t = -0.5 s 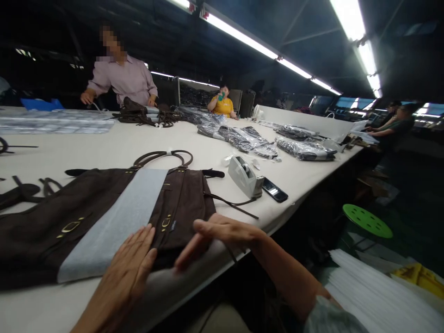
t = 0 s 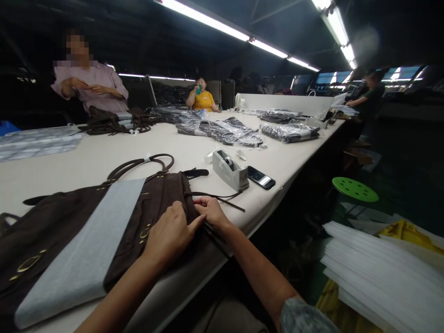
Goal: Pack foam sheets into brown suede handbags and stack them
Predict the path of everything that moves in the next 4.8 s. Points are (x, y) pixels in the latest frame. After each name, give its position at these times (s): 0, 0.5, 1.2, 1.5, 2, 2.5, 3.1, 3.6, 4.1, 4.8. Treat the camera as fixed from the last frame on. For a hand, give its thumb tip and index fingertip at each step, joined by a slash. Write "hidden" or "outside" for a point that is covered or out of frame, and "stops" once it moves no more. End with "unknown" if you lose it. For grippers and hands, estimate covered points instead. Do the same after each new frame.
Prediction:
brown suede handbag with white band: (97, 245) (120, 215) (96, 247) (87, 253) (98, 252) (44, 268) (7, 281) (70, 260) (78, 215) (113, 155)
left hand: (198, 215)/(182, 214) (150, 215)/(147, 211) (160, 263)/(164, 242) (157, 277)/(153, 258) (137, 291)/(167, 267) (147, 309)/(154, 281) (123, 252)/(131, 238) unknown
right hand: (192, 207)/(189, 205) (171, 218)/(162, 214) (166, 218)/(166, 206) (172, 219)/(167, 213) (171, 245)/(166, 253) (144, 302)/(136, 268) (203, 230)/(181, 228) (216, 226)/(189, 218) (185, 200)/(171, 198) (160, 152)/(163, 154)

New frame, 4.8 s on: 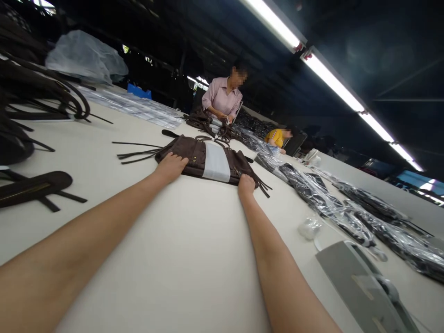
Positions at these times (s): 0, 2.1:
brown suede handbag with white band: (210, 162) (228, 177)
right hand: (245, 180)/(243, 181) outside

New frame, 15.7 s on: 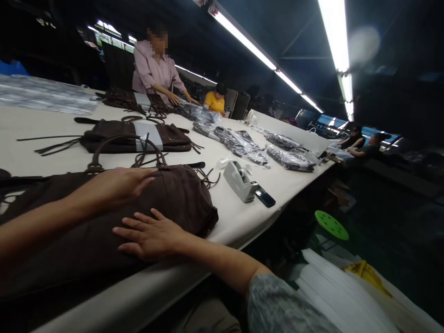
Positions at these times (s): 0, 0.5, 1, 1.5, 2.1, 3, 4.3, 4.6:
brown suede handbag: (111, 227) (147, 199) (157, 197) (148, 203) (148, 199) (144, 198) (125, 214) (113, 222)
left hand: (153, 179)/(151, 171) (176, 196)/(175, 189) (182, 199)/(180, 192) (193, 192)/(190, 194) (194, 184)/(187, 183) (197, 191)/(194, 189) stops
right hand: (117, 251)/(115, 232) (172, 241)/(162, 243) (216, 212)/(212, 202) (211, 216)/(216, 219) (203, 190)/(201, 188) (183, 172)/(183, 176) (183, 163)/(188, 172) (186, 167)/(187, 176)

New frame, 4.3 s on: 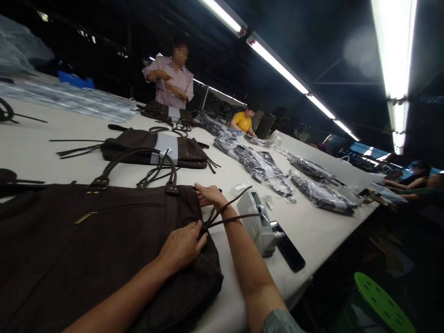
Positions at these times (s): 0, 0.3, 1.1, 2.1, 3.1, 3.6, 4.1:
brown suede handbag: (104, 250) (88, 260) (74, 269) (31, 325) (32, 324) (49, 316) (60, 309)
left hand: (205, 233)/(203, 225) (203, 232)/(202, 223) (201, 252)/(200, 229) unknown
right hand: (194, 185)/(197, 197) (196, 191)/(195, 200) (176, 242)/(167, 231) (147, 272)/(131, 243) (168, 256)/(167, 236) (149, 282)/(135, 262) (153, 280)/(142, 261)

